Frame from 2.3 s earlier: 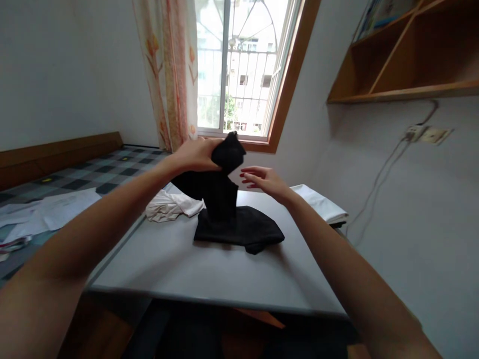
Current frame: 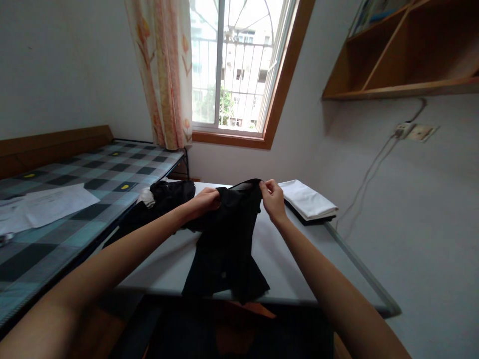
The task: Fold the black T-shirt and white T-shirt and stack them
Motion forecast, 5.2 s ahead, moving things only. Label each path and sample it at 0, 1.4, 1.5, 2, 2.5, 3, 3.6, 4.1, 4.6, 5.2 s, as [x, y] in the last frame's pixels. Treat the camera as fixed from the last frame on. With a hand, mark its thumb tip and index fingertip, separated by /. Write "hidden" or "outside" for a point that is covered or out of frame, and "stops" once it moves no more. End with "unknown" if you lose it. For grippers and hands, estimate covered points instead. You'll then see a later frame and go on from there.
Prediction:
plain black T-shirt: [228, 239] [246, 238] [238, 237] [249, 224] [207, 204] [164, 203] [163, 198] stops
white T-shirt: [308, 198] [308, 198] [308, 198] [308, 198] [308, 198] [308, 198] [296, 194] [283, 182] [221, 200] [232, 215]

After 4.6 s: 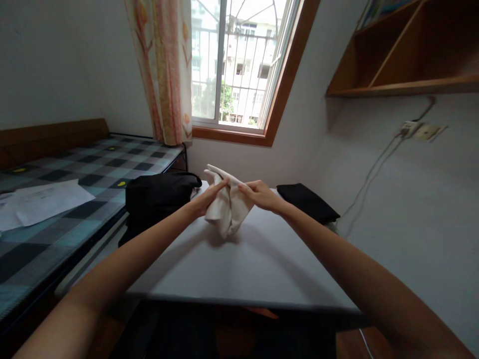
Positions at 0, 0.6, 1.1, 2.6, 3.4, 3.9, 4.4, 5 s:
white T-shirt: [228, 201] [237, 216] [237, 214] [250, 213] [242, 207] [243, 203] [236, 222] [287, 193]
right hand: [238, 183]/[245, 196] [280, 219]/[281, 221] [237, 219]/[241, 209] [238, 223]/[237, 230] [255, 179]/[251, 181] [312, 166]/[309, 167] [271, 220]/[269, 214] [273, 152]/[261, 160]

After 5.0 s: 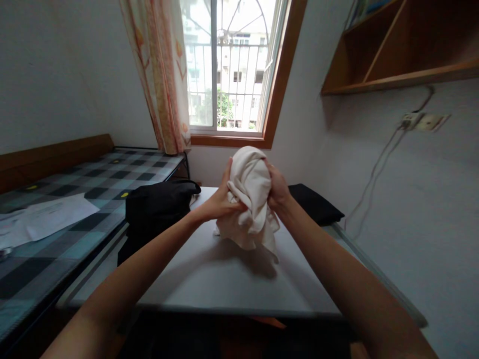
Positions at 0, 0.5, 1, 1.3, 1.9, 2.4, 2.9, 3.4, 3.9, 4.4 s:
white T-shirt: [248, 197] [163, 198] [159, 209] [152, 211] stops
black T-shirt with pink lettering: [314, 204] [314, 204] [310, 201] [286, 209] [254, 221] [245, 222] [249, 221] [249, 228] [252, 239] [255, 234]
left hand: [250, 202]/[243, 175] [183, 179]/[166, 162] [185, 203]/[175, 184] [208, 202]/[207, 191] [242, 243]/[246, 227] [223, 220]/[213, 223] [220, 221]/[218, 211] [238, 271]/[245, 265] [231, 231]/[228, 223] [238, 226]/[238, 227]
right hand: [262, 155]/[253, 163] [279, 184]/[277, 184] [303, 209]/[305, 206] [279, 210]/[279, 212] [290, 210]/[290, 203] [258, 215]/[259, 209] [292, 209]/[289, 201] [246, 222]/[243, 213] [251, 204]/[248, 204] [281, 175]/[277, 172]

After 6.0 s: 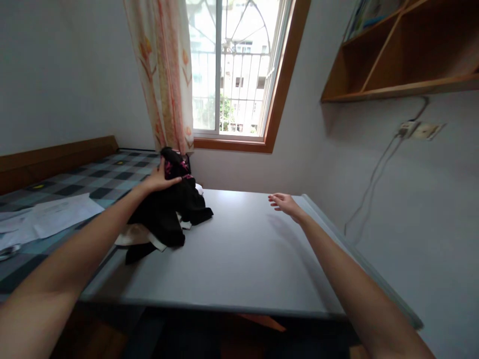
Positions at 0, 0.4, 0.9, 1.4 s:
black T-shirt with pink lettering: [174, 185] [171, 202] stops
right hand: [269, 196]/[268, 200] [267, 212]/[264, 214] [267, 217]/[263, 218] [267, 216]/[264, 216]

